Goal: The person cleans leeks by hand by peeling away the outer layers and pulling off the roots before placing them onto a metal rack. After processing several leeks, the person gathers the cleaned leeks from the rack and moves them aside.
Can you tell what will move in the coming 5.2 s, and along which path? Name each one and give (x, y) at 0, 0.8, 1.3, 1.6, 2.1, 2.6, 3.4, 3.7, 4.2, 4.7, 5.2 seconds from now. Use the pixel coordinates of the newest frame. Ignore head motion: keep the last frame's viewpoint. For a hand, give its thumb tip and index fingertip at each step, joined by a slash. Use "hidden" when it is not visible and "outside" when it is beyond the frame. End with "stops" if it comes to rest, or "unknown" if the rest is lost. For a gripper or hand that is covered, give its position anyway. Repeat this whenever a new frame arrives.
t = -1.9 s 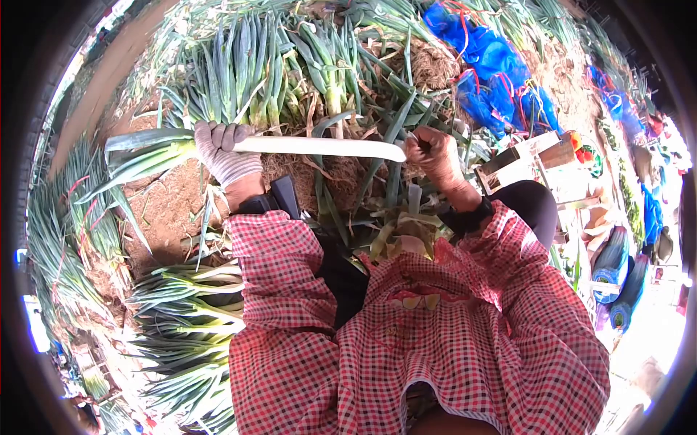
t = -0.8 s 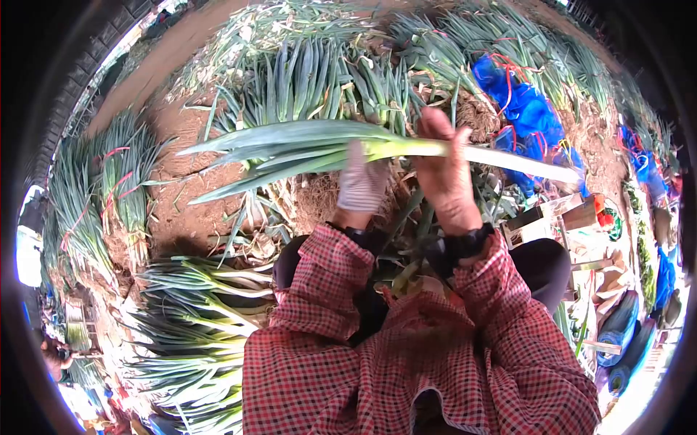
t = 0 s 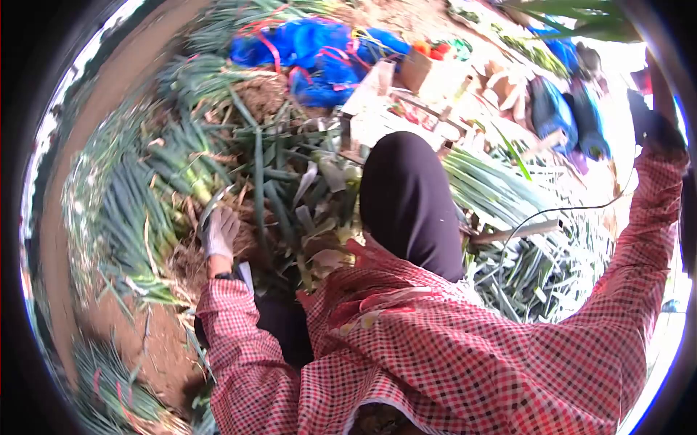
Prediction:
leek with long white stalk: (588, 20) (457, 118) (441, 129) (450, 131) (444, 137) (442, 139) hidden hidden hidden hidden hidden
thick leek with broad green leaves: (200, 187) (200, 187) (200, 187) (200, 187) (200, 187) (200, 187) (200, 187) (200, 187) (200, 187) (206, 188) (193, 200)
left hand: (215, 210)/(222, 207) (427, 123)/(427, 107) (413, 114)/(409, 101) (410, 116)/(402, 112) (410, 125)/(393, 123) (416, 105)/(406, 93) (140, 283)/(143, 279) (140, 281)/(142, 279) (145, 267)/(145, 264) (132, 271)/(135, 267) (142, 248)/(147, 246)

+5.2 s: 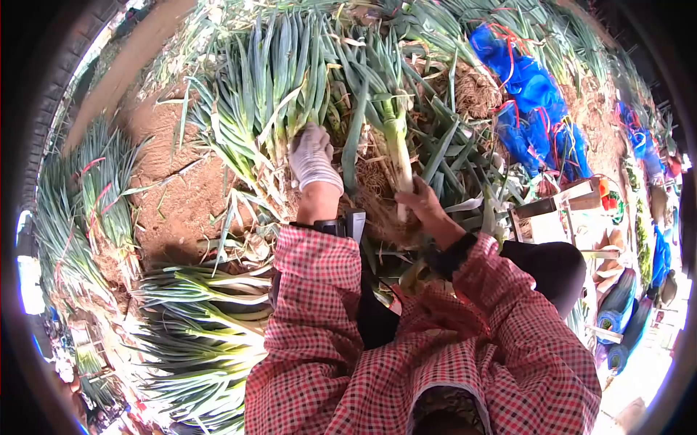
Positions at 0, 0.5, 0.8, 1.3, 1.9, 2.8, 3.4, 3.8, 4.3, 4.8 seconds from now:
thick leek with broad green leaves: (394, 130) (399, 146) (370, 152) (309, 142) (347, 138) (345, 166) (369, 148) (366, 156) (292, 149) (283, 159)
left hand: (314, 123)/(312, 124) (365, 125)/(386, 120) (396, 145)/(400, 146) (276, 148)/(314, 117) (329, 132)/(342, 115) (272, 160)/(337, 114) (374, 145)/(383, 133) (341, 132)/(370, 121) (264, 124)/(269, 119) (252, 137)/(250, 132)
right hand: (398, 192)/(402, 180) (435, 265)/(451, 240) (437, 267)/(439, 244) (427, 261)/(420, 231) (354, 165)/(388, 140) (412, 140)/(392, 157) (434, 150)/(419, 155) (442, 147)/(412, 140) (493, 207)/(481, 219) (527, 248)/(515, 268)

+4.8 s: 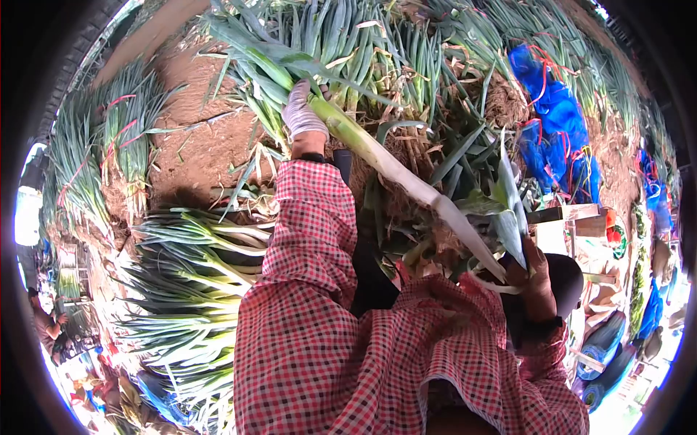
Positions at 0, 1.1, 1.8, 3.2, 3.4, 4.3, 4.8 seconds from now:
thick leek with broad green leaves: (325, 111) (346, 82) (341, 81) (290, 104) (349, 83) (362, 102) (371, 49)
left hand: (304, 81)/(302, 78) (324, 74)/(330, 61) (322, 72)/(337, 53) (277, 88)/(287, 89) (308, 77)/(339, 62) (406, 85)/(423, 103) (398, 77)/(420, 66)
right hand: (533, 234)/(520, 250) (399, 111)/(402, 86) (398, 137)/(393, 127) (482, 264)/(493, 237) (409, 173)/(436, 122) (429, 199)/(425, 187) (453, 153)/(474, 137)

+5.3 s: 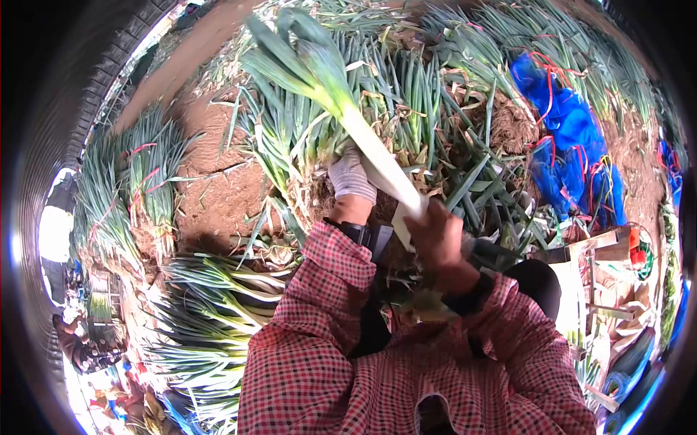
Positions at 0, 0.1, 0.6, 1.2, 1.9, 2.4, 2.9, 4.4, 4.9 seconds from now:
thick leek with broad green leaves: (346, 111) (350, 100) (339, 140) (314, 151) (256, 170) (306, 165) (273, 172) (298, 165) (296, 162)
left hand: (370, 142)/(372, 141) (409, 176)/(406, 170) (326, 122)/(345, 123) (310, 122)/(311, 127) (243, 142)/(244, 142) (281, 141)/(302, 114) (250, 152)/(263, 122) (273, 143)/(278, 119) (267, 144)/(280, 116)
right hand: (408, 219)/(422, 207) (419, 208)/(433, 197) (404, 220)/(420, 201) (419, 185)/(418, 187) (443, 249)/(441, 239) (374, 220)/(375, 230) (457, 243)/(460, 239) (407, 237)/(401, 225) (405, 240)/(401, 226)

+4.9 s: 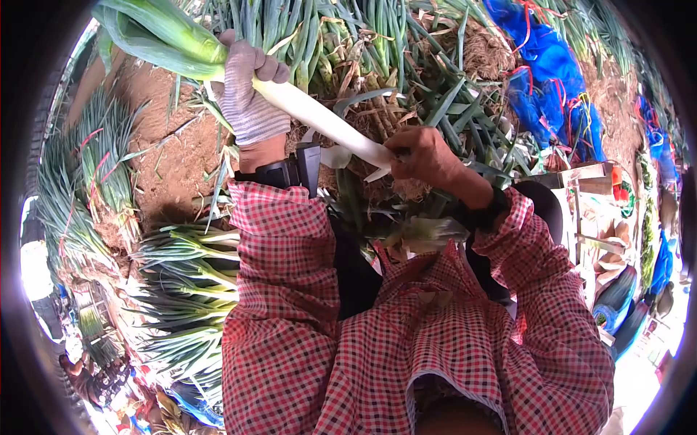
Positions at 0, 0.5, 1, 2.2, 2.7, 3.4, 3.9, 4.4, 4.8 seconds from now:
thick leek with broad green leaves: (256, 80) (257, 79) (239, 80) (220, 109) (234, 96) (293, 63) (168, 221) (136, 395) (221, 351)
left hand: (217, 63)/(232, 30) (219, 59)/(231, 31) (208, 64)/(219, 33) (192, 89)/(200, 100) (222, 65)/(223, 74) (313, 59)/(271, 45) (161, 230)/(118, 189) (114, 400)/(115, 398) (208, 351)/(207, 355)
right hand: (397, 164)/(389, 148) (404, 155)/(398, 146) (395, 151)/(398, 153) (456, 100)/(467, 69) (408, 140)/(409, 130) (388, 189)/(394, 133) (378, 342)/(376, 325) (405, 291)/(404, 278) (424, 264)/(424, 252)

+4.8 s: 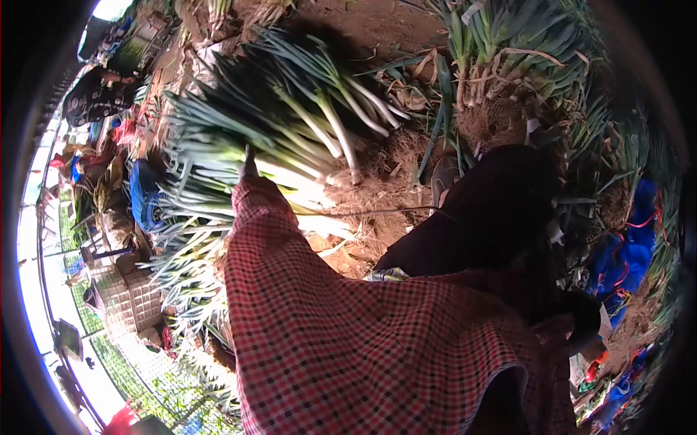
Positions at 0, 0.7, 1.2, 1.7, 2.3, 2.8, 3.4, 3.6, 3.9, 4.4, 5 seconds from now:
slender leek with long green leaves: hidden (604, 102) (582, 81) (639, 148) hidden (671, 174) (664, 178) (665, 179) (667, 176) (638, 130) (649, 144)
left hand: (248, 151)/(236, 155) (574, 71)/(574, 70) (579, 95)/(569, 87) (573, 116)/(570, 116) (625, 173)/(625, 195) (620, 121)/(624, 137) (628, 152)/(619, 129) (631, 158)/(618, 132) (631, 159)/(623, 133) (626, 108)/(622, 93) (627, 126)/(630, 125)
right hand: (539, 263)/(541, 257) (555, 150)/(553, 143) (548, 85)/(546, 85) (575, 185)/(577, 185) (599, 234)/(586, 233) (602, 202)/(602, 207) (622, 190)/(632, 189) (618, 188)/(627, 187) (619, 188)/(622, 190) (623, 222)/(619, 228) (635, 129)/(636, 122)

